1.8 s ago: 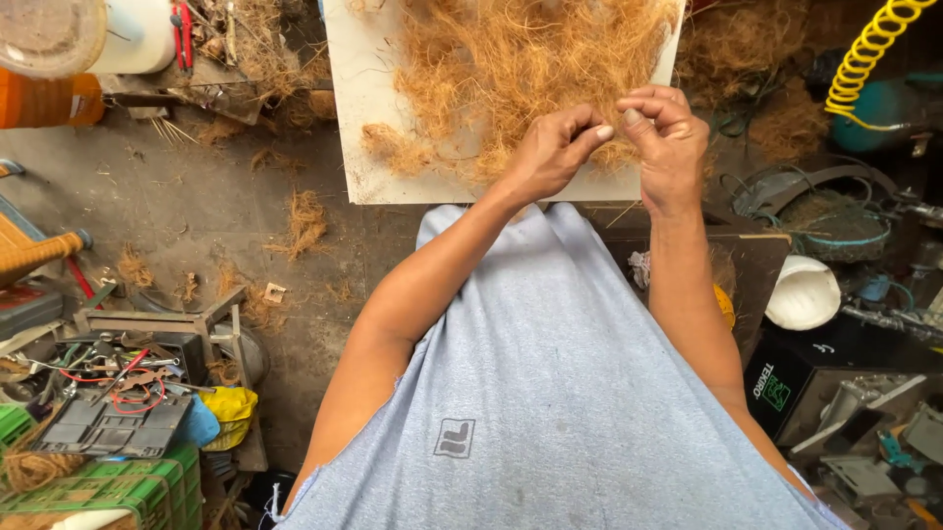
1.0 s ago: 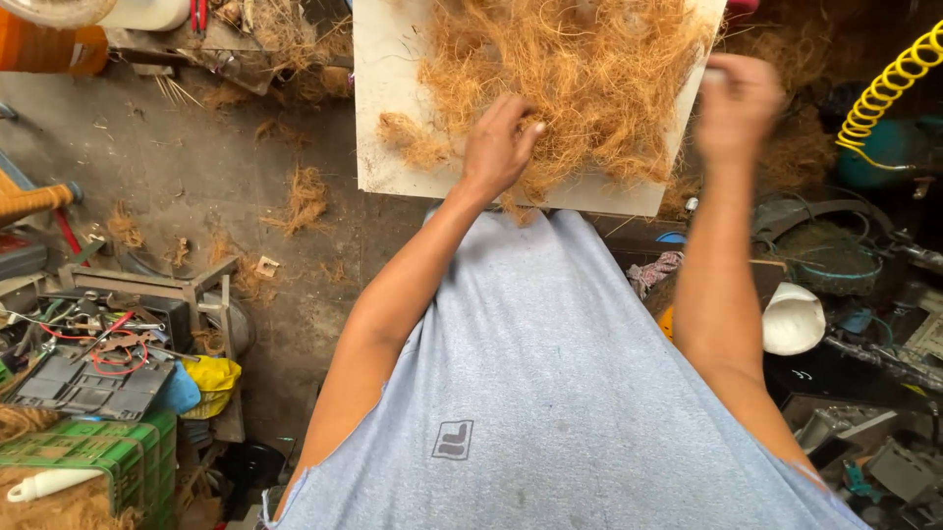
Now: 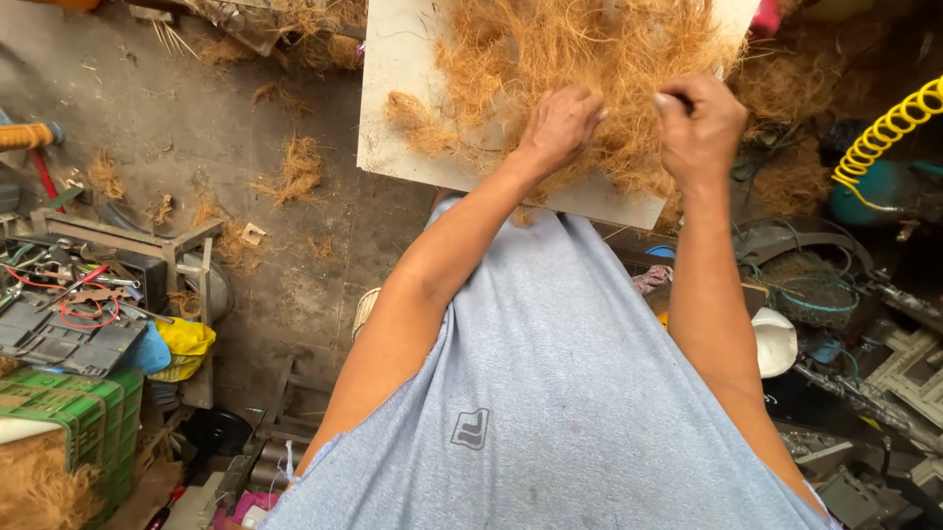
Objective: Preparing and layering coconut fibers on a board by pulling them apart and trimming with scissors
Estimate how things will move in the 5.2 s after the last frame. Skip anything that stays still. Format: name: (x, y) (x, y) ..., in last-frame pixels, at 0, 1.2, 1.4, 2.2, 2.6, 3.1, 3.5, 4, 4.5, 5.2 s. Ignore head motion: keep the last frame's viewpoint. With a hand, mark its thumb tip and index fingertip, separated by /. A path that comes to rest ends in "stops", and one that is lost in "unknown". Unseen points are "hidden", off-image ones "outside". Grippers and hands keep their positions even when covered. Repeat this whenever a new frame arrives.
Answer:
pile of brown coconut fibers: (575, 77) (556, 80) (551, 83) (550, 86) (526, 90) (526, 86) (517, 99) (540, 92) (561, 86) (484, 160)
left hand: (602, 107)/(594, 121) (535, 116)/(509, 102) (493, 100)/(488, 103) (434, 74)/(435, 62) (494, 93)/(490, 103) (501, 92)/(496, 76) (404, 73)/(392, 53) (457, 101)/(450, 100) (424, 103)/(414, 89) (391, 206)/(390, 203)
right hand: (665, 90)/(659, 95) (540, 97)/(552, 96) (609, 65)/(610, 75) (651, 39)/(644, 68) (586, 51)/(584, 70) (548, 81)/(552, 88) (647, 90)/(666, 76) (468, 127)/(490, 109) (560, 113)/(574, 104) (443, 156)/(446, 144)

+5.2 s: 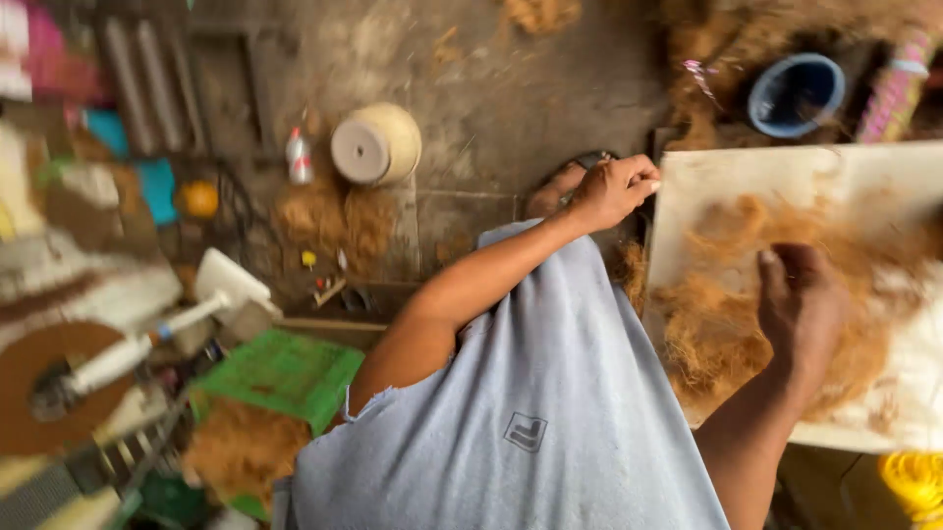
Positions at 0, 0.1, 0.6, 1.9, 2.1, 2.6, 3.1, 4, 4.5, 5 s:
left hand: (654, 188)/(652, 184) (605, 192)/(594, 199) (496, 159)/(494, 98) outside outside outside outside outside outside outside
right hand: (764, 258)/(768, 253) (685, 237)/(693, 229) (482, 89)/(481, 81) outside outside outside outside outside outside (593, 67)/(568, 78)

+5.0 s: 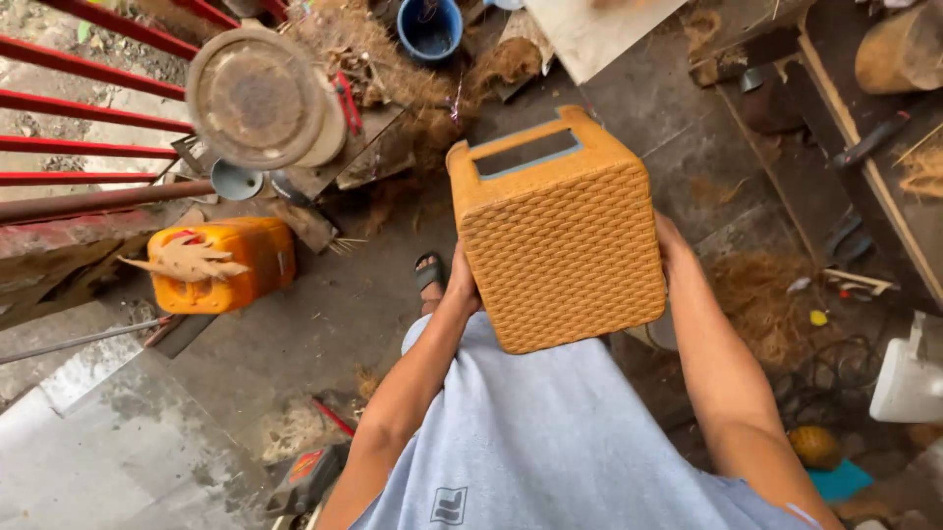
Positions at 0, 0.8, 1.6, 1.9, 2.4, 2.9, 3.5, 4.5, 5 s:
orange woven-pattern plastic stool: (560, 243) (661, 131) (661, 126) (651, 72) hidden hidden hidden hidden hidden
left hand: (457, 223)/(474, 231) (565, 140)/(572, 163) (666, 151)/(641, 167) (689, 82)/(670, 101) outside outside outside outside outside
right hand: (617, 174)/(607, 189) (712, 103)/(715, 110) (674, 123)/(677, 120) outside/(715, 0) outside outside outside outside outside

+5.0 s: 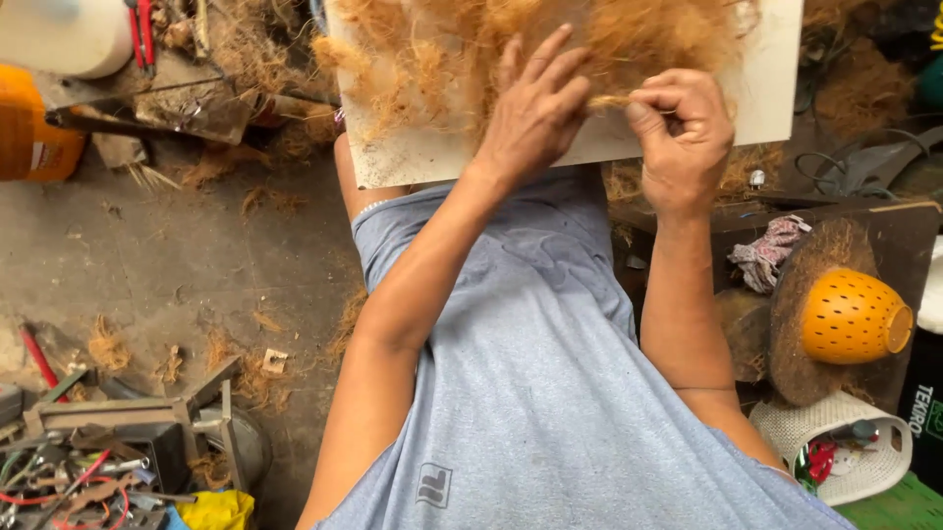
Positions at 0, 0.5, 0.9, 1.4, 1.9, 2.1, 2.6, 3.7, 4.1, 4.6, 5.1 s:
pile of brown coconut fibers: (516, 44) (521, 35) (517, 30) (517, 33) (524, 28) (526, 16) (506, 15) (506, 21) (504, 18) (490, 21) (502, 24)
left hand: (586, 103)/(580, 97) (528, 104)/(524, 101) (567, 130)/(565, 81) (585, 36)/(574, 10) (549, 90)/(545, 78) (581, 87)/(572, 36) outside outside outside outside (646, 118)/(643, 66)
right hand: (631, 95)/(638, 98) (784, 75)/(790, 74) outside (655, 25)/(670, 4) (751, 27)/(772, 4) (817, 13)/outside outside outside outside outside (675, 53)/(681, 43)

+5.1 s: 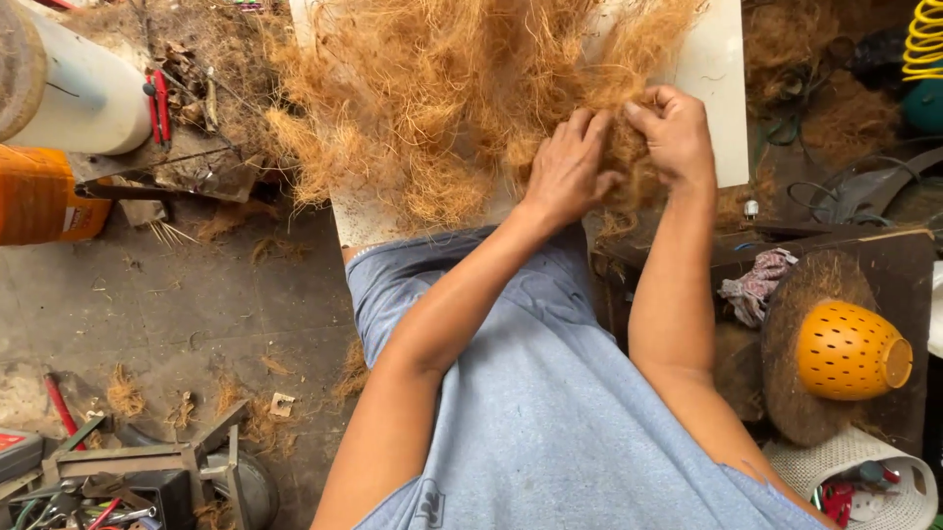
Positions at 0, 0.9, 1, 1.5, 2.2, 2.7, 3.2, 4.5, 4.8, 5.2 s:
pile of brown coconut fibers: (464, 91) (455, 99) (458, 97) (469, 105) (458, 114) (447, 115) (446, 120) (453, 123) (471, 119) (471, 116)
left hand: (611, 164)/(602, 118) (498, 131)/(519, 89) (501, 130)/(524, 92) (589, 168)/(594, 162) (617, 141)/(600, 158) (566, 150)/(546, 168) (602, 153)/(593, 141) (622, 72)/(669, 31) (639, 64)/(629, 73) (635, 57)/(614, 83)
right hand: (629, 106)/(635, 97) (726, 99)/(752, 83) (727, 101)/(748, 92) (635, 157)/(653, 137) (649, 123)/(674, 127) (713, 92)/(731, 103) (663, 120)/(688, 100) (691, 92)/(685, 89) (645, 109)/(646, 93) (686, 86)/(668, 76)

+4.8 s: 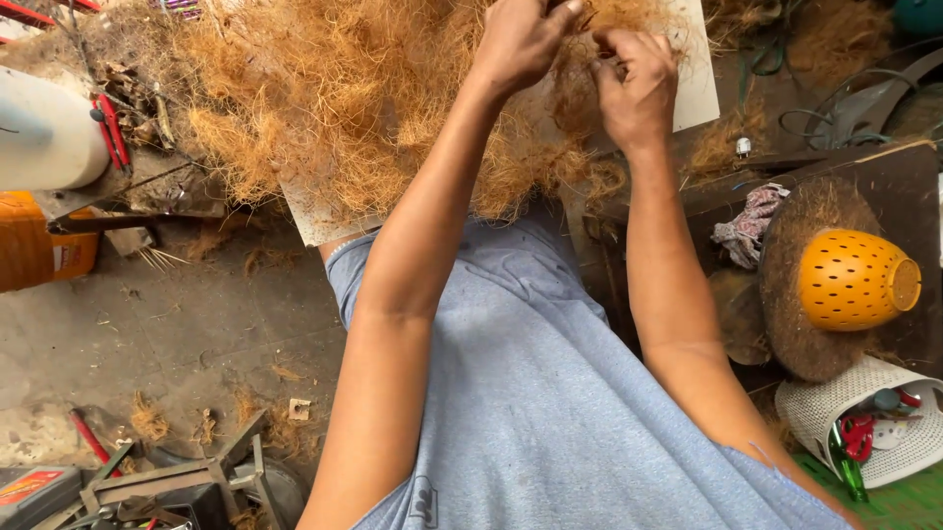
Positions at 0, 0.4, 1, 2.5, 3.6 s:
left hand: (582, 8)/(576, 20) (575, 0)/(557, 32) (581, 3)/(583, 28) (612, 38)/outside (585, 24)/(598, 6)
right hand: (599, 56)/(597, 38) (629, 22)/(610, 15) (604, 21)/(609, 22) (662, 10)/(669, 15) outside/(691, 18)

